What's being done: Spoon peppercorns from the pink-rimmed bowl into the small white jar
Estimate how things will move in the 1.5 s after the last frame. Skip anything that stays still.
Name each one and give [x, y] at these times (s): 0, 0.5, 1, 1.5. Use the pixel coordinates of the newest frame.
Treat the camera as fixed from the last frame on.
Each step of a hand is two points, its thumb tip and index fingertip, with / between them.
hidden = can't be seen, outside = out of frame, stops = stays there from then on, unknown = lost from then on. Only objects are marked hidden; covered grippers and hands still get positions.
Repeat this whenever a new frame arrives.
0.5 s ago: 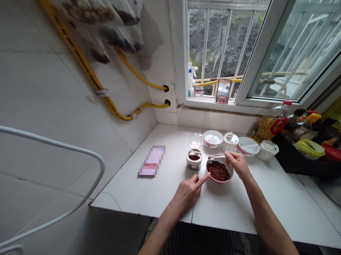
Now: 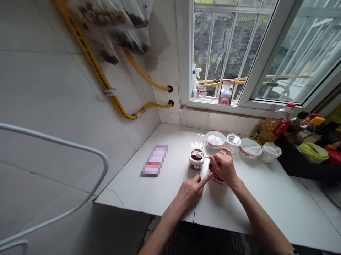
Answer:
small white plastic spoon: [205, 157] [218, 164] [220, 162] [216, 154]
right hand: [211, 155]/[214, 165] [222, 158]/[228, 170] [226, 155]/[231, 167] [225, 149]/[226, 162]

